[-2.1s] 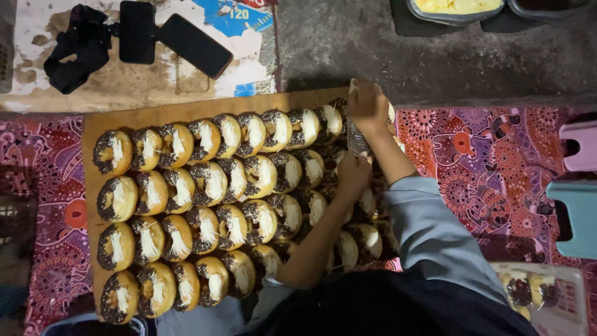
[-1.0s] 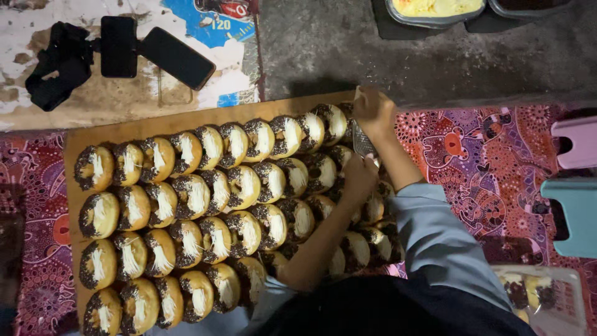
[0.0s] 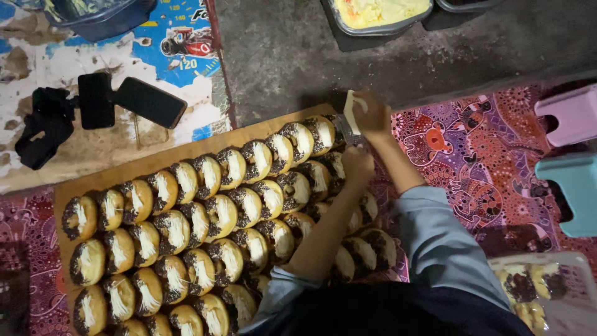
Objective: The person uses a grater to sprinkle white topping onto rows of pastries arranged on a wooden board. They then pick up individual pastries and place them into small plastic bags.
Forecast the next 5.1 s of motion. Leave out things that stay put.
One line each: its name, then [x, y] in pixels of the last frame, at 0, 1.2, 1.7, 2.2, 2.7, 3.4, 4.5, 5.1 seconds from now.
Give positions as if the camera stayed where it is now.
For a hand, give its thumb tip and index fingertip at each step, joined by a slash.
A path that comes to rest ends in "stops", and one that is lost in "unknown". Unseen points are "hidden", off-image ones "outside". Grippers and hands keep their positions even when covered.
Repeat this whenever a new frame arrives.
metal hand grater: [349, 131] [358, 166] [321, 242] [230, 321] outside hidden hidden hidden
white cheese block: [352, 111] [338, 112] [444, 123] [347, 223] outside hidden hidden hidden
left hand: [364, 146]/[363, 153] [369, 187]/[367, 192] [322, 278]/[330, 284] outside outside outside outside/[230, 333] outside
right hand: [356, 103]/[357, 93] [340, 104]/[340, 94] [459, 125]/[451, 100] [354, 220]/[357, 208] outside outside outside [420, 281]/[421, 275]

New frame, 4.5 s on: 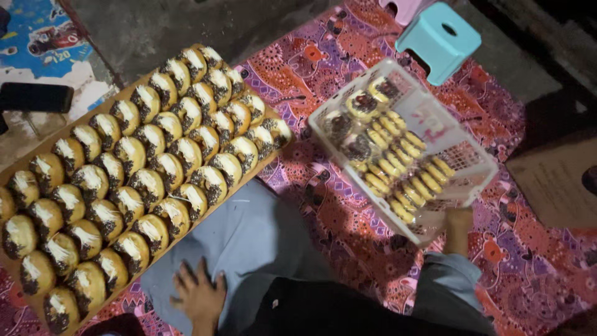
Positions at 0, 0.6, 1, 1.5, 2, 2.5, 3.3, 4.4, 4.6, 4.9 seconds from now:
doughnut with sprinkles and cream: [61, 310] [61, 310] [61, 310] [61, 310] [61, 310] [61, 310] [61, 312] [119, 288] [113, 288] [220, 331]
small clear plastic bag: hidden hidden [172, 236] [76, 279] [31, 257] [153, 204] outside [102, 297] [96, 308] outside
left hand: [221, 273]/[200, 259] outside [177, 257]/[162, 249] [80, 296]/[83, 279] [48, 286]/[38, 260] [116, 325]/[106, 323] outside [95, 316]/[92, 294] [96, 318]/[89, 297] outside
right hand: [452, 196]/[478, 200] [336, 149]/[338, 147] [204, 285]/[187, 289] [75, 319]/[43, 316] [76, 279]/[49, 263] [155, 246]/[115, 220] [80, 324]/[38, 303] [127, 312]/[120, 292] [142, 274]/[139, 277] [170, 292]/[177, 291]

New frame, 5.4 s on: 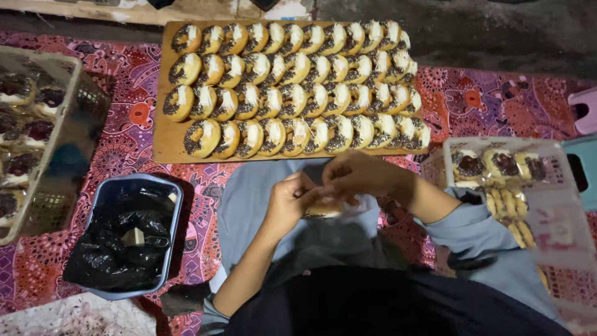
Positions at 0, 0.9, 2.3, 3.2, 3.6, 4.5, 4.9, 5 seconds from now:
doughnut with sprinkles and cream: [323, 206] [328, 222] [339, 201] [515, 205] hidden hidden hidden hidden
small clear plastic bag: [323, 202] [329, 217] [344, 199] [516, 204] hidden hidden hidden hidden
blue plastic tub: [129, 235] [129, 235] [129, 235] [129, 235] [129, 235] [129, 235] [136, 228] [120, 222]
left hand: [318, 190]/[314, 195] [320, 176]/[323, 181] [336, 201]/[338, 194] [278, 208]/[264, 189] [239, 236]/[239, 226] [177, 249]/[160, 245] [173, 271]/[155, 262] [161, 264]/[144, 258]
right hand: [332, 191]/[332, 193] [418, 192]/[413, 190] [368, 206]/[364, 197] [530, 201]/[545, 201] [277, 231]/[275, 225] [238, 237]/[238, 236] [237, 229]/[237, 229] [234, 229]/[233, 230]

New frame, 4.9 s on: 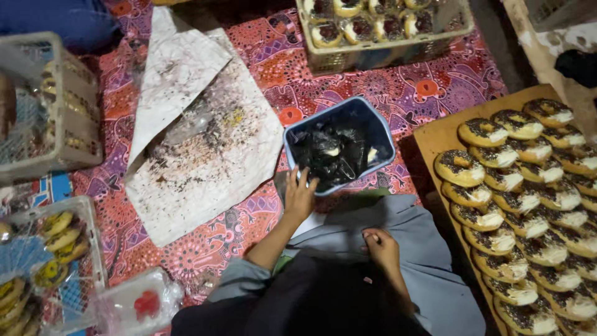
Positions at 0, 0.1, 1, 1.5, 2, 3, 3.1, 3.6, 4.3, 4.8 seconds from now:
blue plastic tub: [339, 146] [338, 129] [350, 143] [344, 143] stops
left hand: [313, 190]/[317, 174] [313, 176]/[314, 161] [324, 186]/[325, 178] [289, 222]/[276, 200] [147, 295]/[132, 308] [174, 264]/[152, 266] [179, 252]/[151, 254] [263, 110]/[251, 103] [264, 123]/[268, 123] [285, 98]/[293, 97]
right hand: [367, 233]/[364, 231] [366, 230]/[363, 228] [352, 200]/[362, 198] [352, 200]/[362, 197] [355, 198]/[366, 195] [357, 199]/[368, 199] [357, 200]/[368, 200] [359, 206]/[367, 208] [357, 204]/[363, 207] [354, 205]/[363, 210]

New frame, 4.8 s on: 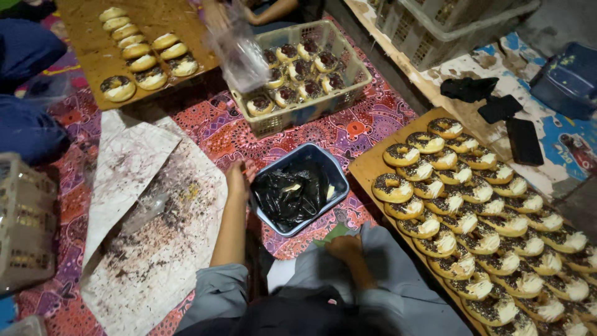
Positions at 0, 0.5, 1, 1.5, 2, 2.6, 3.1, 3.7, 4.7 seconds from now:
bunch of clear plastic bags: hidden [270, 90] [272, 80] [268, 88] [315, 100] outside [438, 318] [440, 306] [398, 320]
left hand: [239, 160]/[246, 158] [251, 136]/[254, 137] [280, 92]/[263, 95] [277, 89]/[272, 88] [290, 116]/[292, 106] [429, 317]/[442, 286] [433, 299]/[437, 295] [429, 286]/[437, 287] [378, 282]/[376, 265]
right hand: [324, 244]/[335, 247] [324, 244]/[332, 245] [323, 244]/[332, 251] [321, 246]/[332, 254] [347, 219]/[341, 223] outside/[463, 329] [452, 331]/[466, 314] [446, 316]/[463, 297] [403, 331]/[407, 328]

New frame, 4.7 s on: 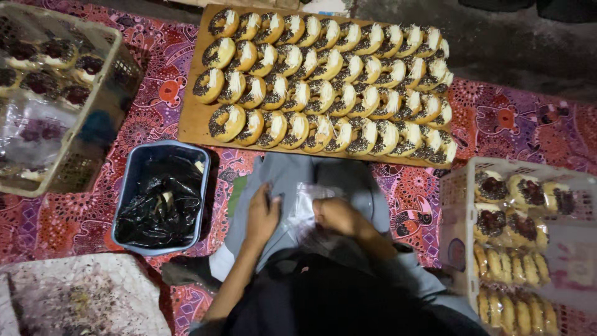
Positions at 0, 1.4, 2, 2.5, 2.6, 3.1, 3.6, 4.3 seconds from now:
doughnut with sprinkles and cream: [227, 122] [227, 122] [227, 122] [230, 128] [231, 129] [225, 155] [238, 155] [242, 140]
small clear plastic bag: hidden [350, 203] [272, 177] [180, 177] [183, 176] [191, 163] [209, 155] [235, 141]
left hand: [277, 204]/[268, 193] [345, 218]/[349, 195] [250, 181]/[236, 159] [147, 184]/[162, 173] [150, 185]/[168, 173] [164, 173]/[171, 156] [192, 164]/[183, 147] [228, 150]/[236, 137]
right hand: [319, 217]/[320, 213] [348, 219]/[339, 200] [262, 209]/[249, 198] [223, 146]/[218, 103] [222, 147]/[215, 103] [213, 173]/[223, 128] [231, 172]/[241, 137] [277, 151]/[270, 144]

